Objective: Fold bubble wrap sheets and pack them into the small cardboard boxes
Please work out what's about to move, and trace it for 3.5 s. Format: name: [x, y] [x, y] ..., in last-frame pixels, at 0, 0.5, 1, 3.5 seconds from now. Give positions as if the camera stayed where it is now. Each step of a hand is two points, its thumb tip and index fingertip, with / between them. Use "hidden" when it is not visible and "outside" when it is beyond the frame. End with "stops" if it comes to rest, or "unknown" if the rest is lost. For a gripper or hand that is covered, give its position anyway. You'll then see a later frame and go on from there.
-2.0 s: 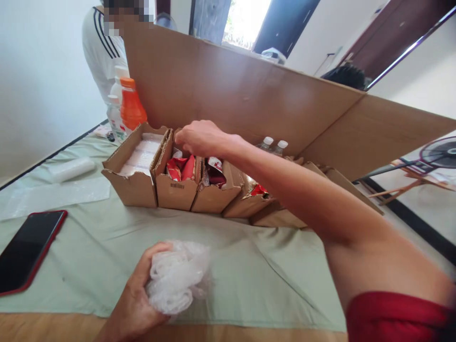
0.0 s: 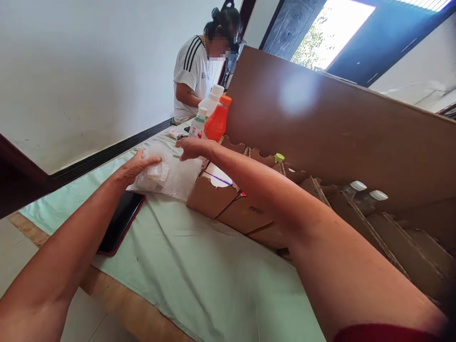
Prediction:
bunch of bubble wrap sheets: [162, 174] [151, 172] [160, 178] hidden

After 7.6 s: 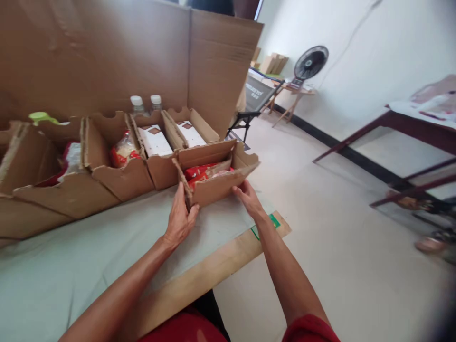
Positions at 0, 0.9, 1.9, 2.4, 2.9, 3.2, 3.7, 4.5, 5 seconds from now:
long bubble wrap strip: hidden outside outside outside [86, 281] [73, 291] hidden hidden hidden
short bubble wrap sheet: hidden hidden hidden outside outside outside outside outside [96, 270]
small cardboard box with red and pink snack packets: [216, 176] [221, 167] stops
right hand: [235, 186]/[235, 177] [90, 300]/[71, 309] outside outside [146, 229]/[151, 229] [129, 232]/[136, 228] unknown

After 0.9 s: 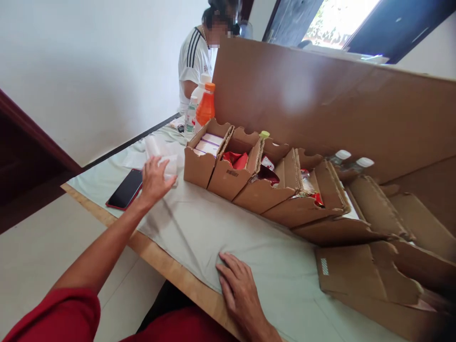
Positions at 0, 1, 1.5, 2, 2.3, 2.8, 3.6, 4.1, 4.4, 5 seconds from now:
long bubble wrap strip: [168, 167] [183, 185] [219, 237] [257, 277] [249, 274] [156, 165] hidden hidden hidden hidden
short bubble wrap sheet: hidden hidden [161, 193] [161, 193] [161, 193] [161, 193] [173, 195] [241, 262] [265, 277] [266, 285]
left hand: [177, 178]/[175, 166] [168, 178]/[181, 174] [223, 242]/[223, 224] [210, 250]/[207, 244] [189, 254]/[184, 251] [136, 175]/[134, 175] [175, 167]/[171, 160] [218, 281]/[225, 260] [220, 265]/[221, 257] [233, 261]/[239, 251]
right hand: [226, 277]/[215, 269] [214, 230]/[220, 203] [242, 235]/[239, 237] [339, 301]/[329, 298] [312, 280]/[306, 276] [171, 144]/[172, 150] [186, 207]/[183, 210] [282, 286]/[262, 280] [326, 311]/[303, 278] [301, 324]/[293, 304]

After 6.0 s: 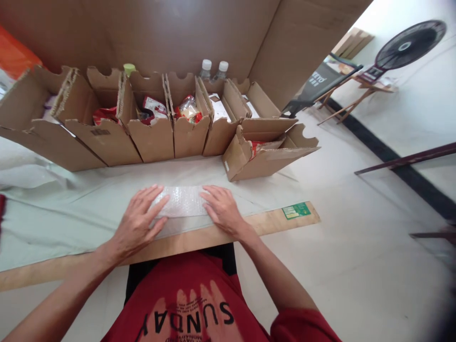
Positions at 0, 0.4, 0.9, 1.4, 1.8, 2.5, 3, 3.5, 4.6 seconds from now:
short bubble wrap sheet: [182, 201] [192, 200] [189, 208] [175, 204] [175, 201] [173, 201] [173, 200] [171, 197] [185, 213]
left hand: [162, 215]/[170, 197] [155, 211]/[157, 204] [159, 194]/[159, 191] [170, 248]/[174, 224] [165, 224]/[167, 218] [170, 228]/[170, 215] [168, 224]/[171, 218] [167, 212]/[165, 203] [179, 219]/[175, 204]
right hand: [202, 205]/[195, 197] [222, 196]/[217, 191] [210, 211]/[208, 206] [192, 223]/[185, 221] [192, 228]/[193, 202] [189, 221]/[181, 222] [186, 214]/[180, 212] [185, 213]/[178, 208] [183, 226]/[183, 202]

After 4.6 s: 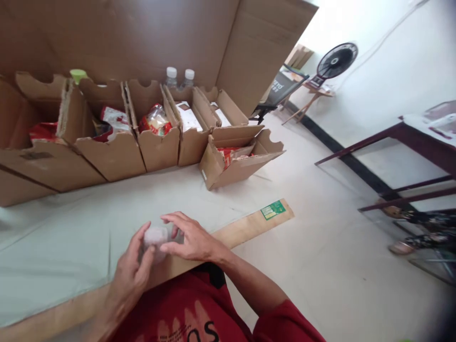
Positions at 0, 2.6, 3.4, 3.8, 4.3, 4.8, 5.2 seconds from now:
small cardboard box with red and pink snack packets: [239, 157] [238, 164] [188, 104] [171, 111] [220, 185] [215, 189] [285, 173]
left hand: [153, 244]/[149, 226] [220, 189]/[211, 170] unknown
right hand: [157, 253]/[156, 224] [264, 176]/[255, 165] [252, 142]/[243, 121] [228, 135]/[218, 119] [248, 205]/[243, 180] [250, 209]/[260, 162] [292, 183]/[325, 170]

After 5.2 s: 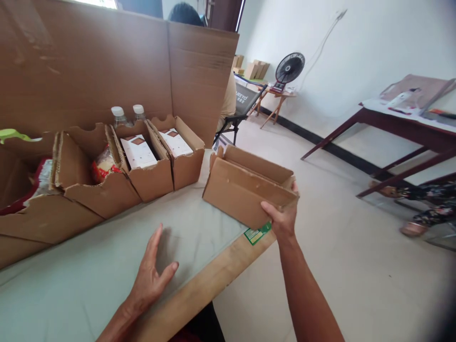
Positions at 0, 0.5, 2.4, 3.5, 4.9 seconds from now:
long bubble wrap strip: hidden hidden hidden outside [98, 314]
small cardboard box with red and pink snack packets: [249, 190] [215, 148] [203, 137] stops
small cardboard box with white carton: [179, 151] [179, 151] [163, 194] [162, 190] [162, 190]
left hand: [173, 257]/[160, 226] [174, 258]/[174, 234] [149, 243]/[127, 218] outside [68, 250]/[63, 231]
right hand: [259, 200]/[290, 178] [206, 165]/[231, 146] [193, 206]/[197, 195] outside outside

